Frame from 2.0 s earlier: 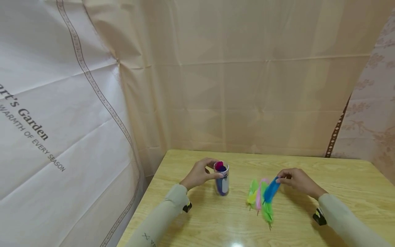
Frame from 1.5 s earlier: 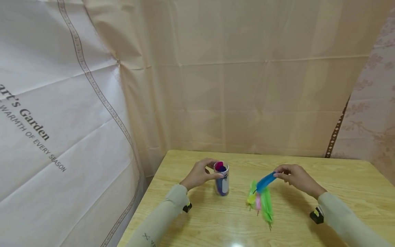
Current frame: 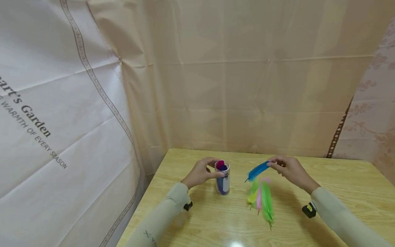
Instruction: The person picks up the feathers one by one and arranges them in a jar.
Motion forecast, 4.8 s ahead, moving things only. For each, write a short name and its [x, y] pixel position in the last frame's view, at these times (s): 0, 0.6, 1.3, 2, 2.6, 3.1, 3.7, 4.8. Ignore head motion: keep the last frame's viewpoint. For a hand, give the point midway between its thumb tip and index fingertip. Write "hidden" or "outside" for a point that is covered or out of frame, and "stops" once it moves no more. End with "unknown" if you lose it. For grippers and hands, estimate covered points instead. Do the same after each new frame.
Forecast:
blue feather: [257, 171] [253, 167] [252, 164] [247, 161] [242, 157] [237, 156] [231, 159] [224, 169]
right hand: [268, 164] [265, 160] [263, 157] [259, 153] [253, 150] [248, 149] [240, 152] [231, 162]

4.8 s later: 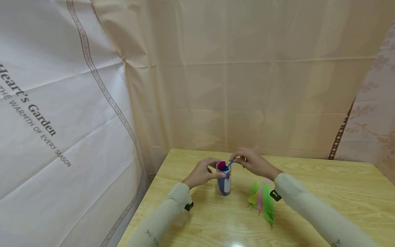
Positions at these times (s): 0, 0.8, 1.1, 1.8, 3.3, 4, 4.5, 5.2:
blue feather: [226, 169] [222, 182] stops
right hand: [232, 162] [235, 163] [241, 165] [253, 172] [266, 185] [264, 187] [265, 188] [266, 192]

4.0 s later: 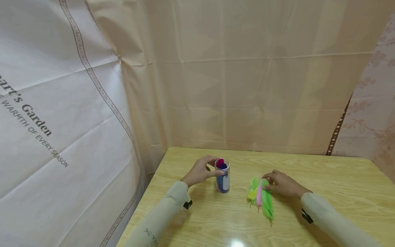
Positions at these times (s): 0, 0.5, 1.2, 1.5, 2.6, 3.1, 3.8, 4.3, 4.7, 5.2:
green feather: [266, 193] [267, 197] [267, 198] [266, 197] [273, 181] [270, 175] [266, 169] [264, 167] [261, 165] [257, 163]
right hand: [263, 184] [264, 185] [265, 189] [263, 193] [270, 168] [273, 165] [274, 160] [272, 159] [271, 158] [269, 156]

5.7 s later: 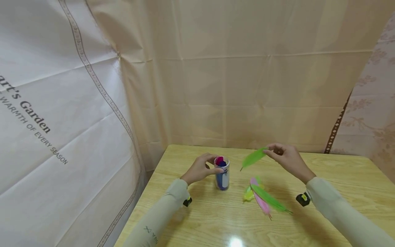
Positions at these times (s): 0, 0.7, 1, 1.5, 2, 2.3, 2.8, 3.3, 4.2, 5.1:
green feather: [254, 158] [250, 153] [247, 151] [244, 149] [240, 149] [236, 152] [231, 156] [228, 159] [222, 167] [219, 172]
right hand: [265, 152] [262, 147] [259, 145] [256, 144] [251, 143] [246, 146] [240, 150] [236, 152] [227, 159] [221, 162]

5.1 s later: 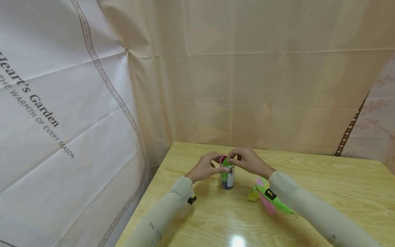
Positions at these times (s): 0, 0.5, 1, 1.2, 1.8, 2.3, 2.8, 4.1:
right hand: [227, 162] [228, 160] [240, 159] [244, 161] [256, 172] [263, 179] [265, 186] [268, 195]

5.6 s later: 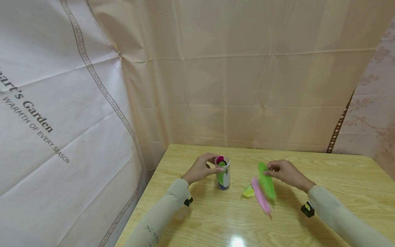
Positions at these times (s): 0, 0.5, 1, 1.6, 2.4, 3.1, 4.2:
green feather: [267, 182] [264, 176] [261, 171] [257, 165] [252, 162] [250, 158] [242, 149]
right hand: [265, 174] [264, 168] [261, 164] [259, 160] [255, 157] [255, 154] [249, 145]

